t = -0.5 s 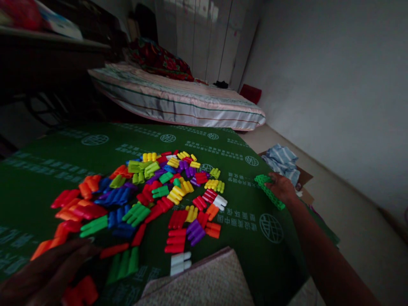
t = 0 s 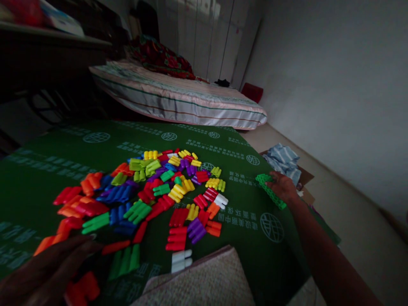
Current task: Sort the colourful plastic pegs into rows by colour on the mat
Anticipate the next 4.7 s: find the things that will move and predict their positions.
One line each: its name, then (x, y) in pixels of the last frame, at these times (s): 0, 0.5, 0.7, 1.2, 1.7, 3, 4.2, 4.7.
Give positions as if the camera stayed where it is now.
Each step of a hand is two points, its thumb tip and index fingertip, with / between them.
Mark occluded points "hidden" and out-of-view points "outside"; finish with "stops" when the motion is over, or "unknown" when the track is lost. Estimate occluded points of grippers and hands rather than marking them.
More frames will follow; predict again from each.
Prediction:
green triple peg: (137, 212) (137, 212) (137, 212) (137, 212) (133, 222) (240, 223) hidden (277, 186)
right hand: (267, 182)/(269, 174) (263, 183)/(264, 177) (231, 203)/(228, 196) (146, 242)/(142, 242) (138, 233)/(137, 228) (247, 229)/(240, 216) unknown

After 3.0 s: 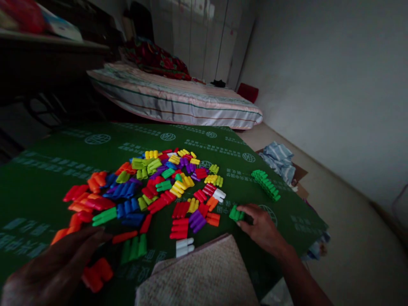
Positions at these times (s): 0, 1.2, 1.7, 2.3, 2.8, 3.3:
green triple peg: (237, 214) hidden (271, 180) (246, 196) (240, 203) (239, 205)

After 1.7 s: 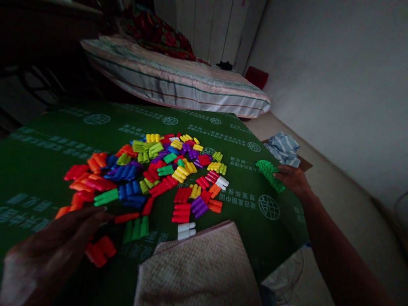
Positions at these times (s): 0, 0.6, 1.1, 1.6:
green triple peg: (275, 171) (248, 185) (242, 192) (241, 194)
right hand: (273, 174)/(276, 170) (250, 190)/(250, 182) (241, 194)/(241, 187) (186, 171)/(189, 173)

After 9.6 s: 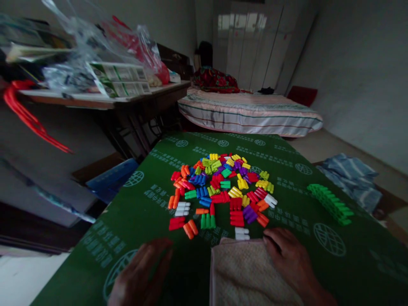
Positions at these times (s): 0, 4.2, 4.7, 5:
small green peg: (226, 173) (322, 182) hidden hidden
right hand: (269, 238)/(263, 235) (328, 186)/(328, 183) (332, 183)/(332, 181) (319, 188)/(317, 186)

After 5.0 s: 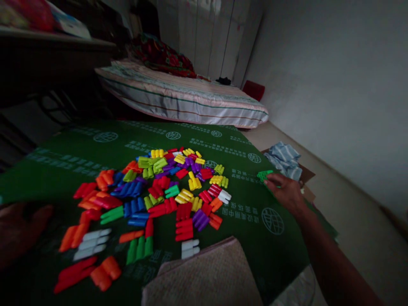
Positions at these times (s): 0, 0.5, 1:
right hand: (267, 181)/(266, 179) (177, 240)/(174, 241) (122, 248)/(122, 249)

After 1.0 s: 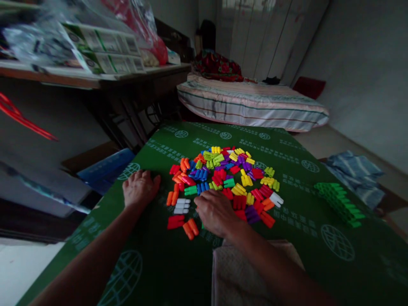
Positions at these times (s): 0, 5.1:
left hand: (159, 176)/(151, 175) (165, 169)/(152, 171)
right hand: (199, 209)/(198, 211) (236, 228)/(235, 228)

